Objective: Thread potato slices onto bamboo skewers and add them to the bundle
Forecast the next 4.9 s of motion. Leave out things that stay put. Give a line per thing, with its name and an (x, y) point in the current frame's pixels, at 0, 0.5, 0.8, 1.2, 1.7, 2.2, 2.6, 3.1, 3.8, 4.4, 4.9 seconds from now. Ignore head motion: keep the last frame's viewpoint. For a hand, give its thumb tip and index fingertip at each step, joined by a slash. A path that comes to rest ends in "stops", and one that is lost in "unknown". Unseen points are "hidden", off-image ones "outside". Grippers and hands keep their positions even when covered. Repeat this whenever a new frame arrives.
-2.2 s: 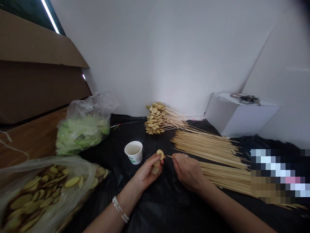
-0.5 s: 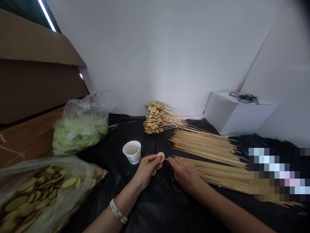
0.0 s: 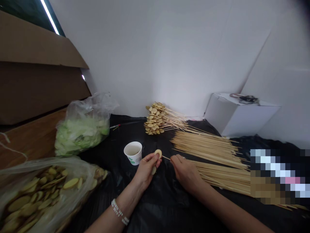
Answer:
bamboo skewer: (168, 159) (169, 159) (169, 160) (169, 160) (169, 161) (167, 159) (168, 161) (169, 159) (169, 162) (168, 158) (159, 156)
large round potato slice: (158, 153) (160, 155) (160, 156) (161, 156) (162, 158) (161, 155) (159, 155) (160, 155) (161, 158) (162, 156) (165, 159)
pale potato slice: (154, 170) (155, 172) (156, 173) (156, 173) (157, 174) (156, 172) (154, 171) (156, 172) (157, 174) (158, 173) (159, 177)
left hand: (160, 154)/(160, 155) (163, 156)/(163, 157) (164, 157)/(164, 158) (165, 158)/(164, 158) (166, 159)/(166, 159) (163, 155)/(163, 157) (162, 155)/(162, 157) (163, 156)/(164, 158) (164, 158)/(165, 160) (164, 156)/(165, 158) (167, 159)/(168, 162)

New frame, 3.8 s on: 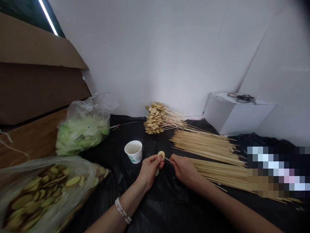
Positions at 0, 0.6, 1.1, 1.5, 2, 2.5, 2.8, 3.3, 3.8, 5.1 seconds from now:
bamboo skewer: (169, 160) (167, 156) (159, 154) (159, 155) (165, 144) (165, 145) (165, 147) (166, 148) (167, 148) (169, 152)
large round potato slice: (161, 155) (162, 153) (165, 157) (165, 157) (170, 148) (170, 149) (170, 150) (171, 151) (172, 151) (175, 153)
oval potato slice: hidden hidden hidden hidden (160, 162) (161, 160) (157, 155) (158, 156) (158, 155) (156, 152)
pale potato slice: (157, 172) (158, 170) (159, 174) (160, 174) (157, 169) (156, 169) (154, 169) (154, 169) (153, 168) (151, 167)
left hand: (164, 155)/(165, 158) (163, 153)/(165, 156) (167, 156)/(168, 159) (167, 157)/(168, 160) (159, 160)/(164, 150) (161, 156)/(164, 150) (157, 153)/(161, 151) (157, 153)/(159, 149) (158, 154)/(158, 149) (155, 151)/(155, 146)
right hand: (173, 161)/(171, 166) (170, 159)/(169, 162) (170, 160)/(169, 165) (171, 162)/(169, 165) (176, 152)/(174, 156) (177, 153)/(174, 156) (176, 154)/(174, 157) (177, 154)/(175, 157) (178, 154)/(178, 158) (182, 154)/(179, 158)

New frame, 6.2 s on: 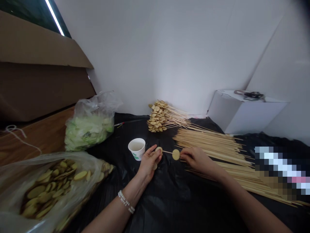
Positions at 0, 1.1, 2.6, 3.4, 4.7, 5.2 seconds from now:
right hand: (181, 156)/(179, 160) (185, 155)/(183, 159) (188, 155)/(186, 159) (187, 154)/(185, 159) (183, 157)/(183, 162) (182, 156)/(184, 163)

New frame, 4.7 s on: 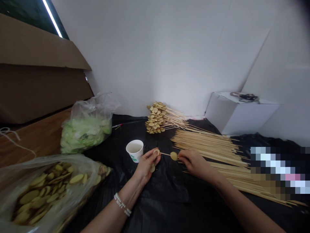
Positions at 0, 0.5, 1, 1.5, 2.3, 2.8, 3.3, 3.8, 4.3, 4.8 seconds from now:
bamboo skewer: (169, 155) (168, 155) (168, 156) (167, 157) (172, 160) (172, 160) (171, 160) (176, 154) (176, 154) (175, 156)
large round potato slice: (174, 156) (174, 157) (173, 158) (172, 160) (168, 158) (167, 158) (167, 157) (172, 151) (172, 151) (170, 155)
oval potato slice: (156, 152) (157, 152) (157, 152) (157, 153) (160, 154) (160, 154) (160, 153) (164, 147) (164, 148) (162, 151)
pale potato slice: (153, 168) (153, 169) (153, 169) hidden hidden hidden hidden (155, 166) (156, 155) (155, 157)
left hand: (158, 153)/(158, 149) (159, 153)/(158, 149) (159, 153)/(159, 150) (160, 153)/(159, 150) (162, 154)/(161, 154) (163, 154)/(162, 154) (163, 154)/(163, 152) (154, 165)/(160, 147) (158, 158)/(158, 145) (156, 151)/(158, 147)
right hand: (180, 158)/(181, 164) (180, 158)/(182, 164) (180, 160)/(181, 165) (178, 162)/(178, 167) (174, 161)/(172, 166) (173, 160)/(172, 166) (173, 160)/(172, 165) (177, 155)/(177, 160) stops

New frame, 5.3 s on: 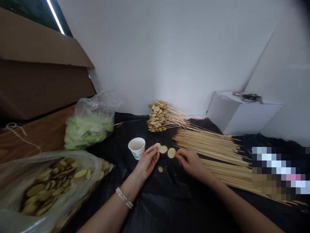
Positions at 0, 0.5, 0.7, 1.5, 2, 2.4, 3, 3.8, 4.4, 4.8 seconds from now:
oval potato slice: (163, 150) (167, 152) (167, 152) (165, 153) (165, 153) (164, 153) (169, 146) (169, 153) (168, 154) (166, 156)
pale potato slice: (157, 146) (157, 147) (157, 148) (157, 148) (161, 149) (161, 149) (165, 143) (165, 150) (164, 151) (164, 152)
tiny potato slice: (155, 157) (154, 157) hidden hidden hidden hidden (159, 152) stops
left hand: (158, 149)/(157, 145) (156, 148)/(156, 146) (157, 149)/(156, 145) (160, 151)/(158, 145) (164, 152)/(163, 147) (164, 152)/(163, 151) (161, 156)/(160, 144) (159, 149)/(158, 144) stops
right hand: (177, 156)/(177, 162) (182, 156)/(182, 161) (182, 156)/(182, 160) (179, 158)/(180, 163) (178, 158)/(178, 163) (177, 157)/(178, 162) (180, 152)/(183, 159) (182, 156)/(183, 161) (182, 157)/(182, 162) (180, 159)/(182, 165)

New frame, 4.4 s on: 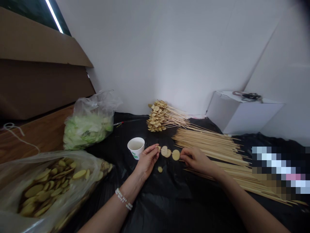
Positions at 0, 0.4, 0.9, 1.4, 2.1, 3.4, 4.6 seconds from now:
bamboo skewer: (180, 156) (179, 158) (178, 157) (177, 158) (176, 158) (174, 157) (172, 160)
large round potato slice: (176, 155) (174, 157) (173, 156) (172, 156) (171, 156) (169, 155) (168, 157)
oval potato slice: (168, 153) (166, 155) (165, 154) (165, 155) (164, 155) (162, 151) (161, 152)
pale potato slice: (164, 151) (163, 152) (162, 151) (161, 151) (161, 151) (159, 148) (158, 149)
left hand: (159, 148)/(158, 145) (160, 150)/(156, 145) (159, 148)/(158, 148) (160, 149)/(159, 148) (160, 149)/(159, 149) (164, 154)/(161, 150) (164, 156)/(161, 154)
right hand: (182, 157)/(182, 162) (180, 158)/(182, 164) (179, 158)/(181, 164) (178, 158)/(180, 165) (177, 158)/(179, 165) (175, 158)/(174, 164) (173, 161)/(173, 166)

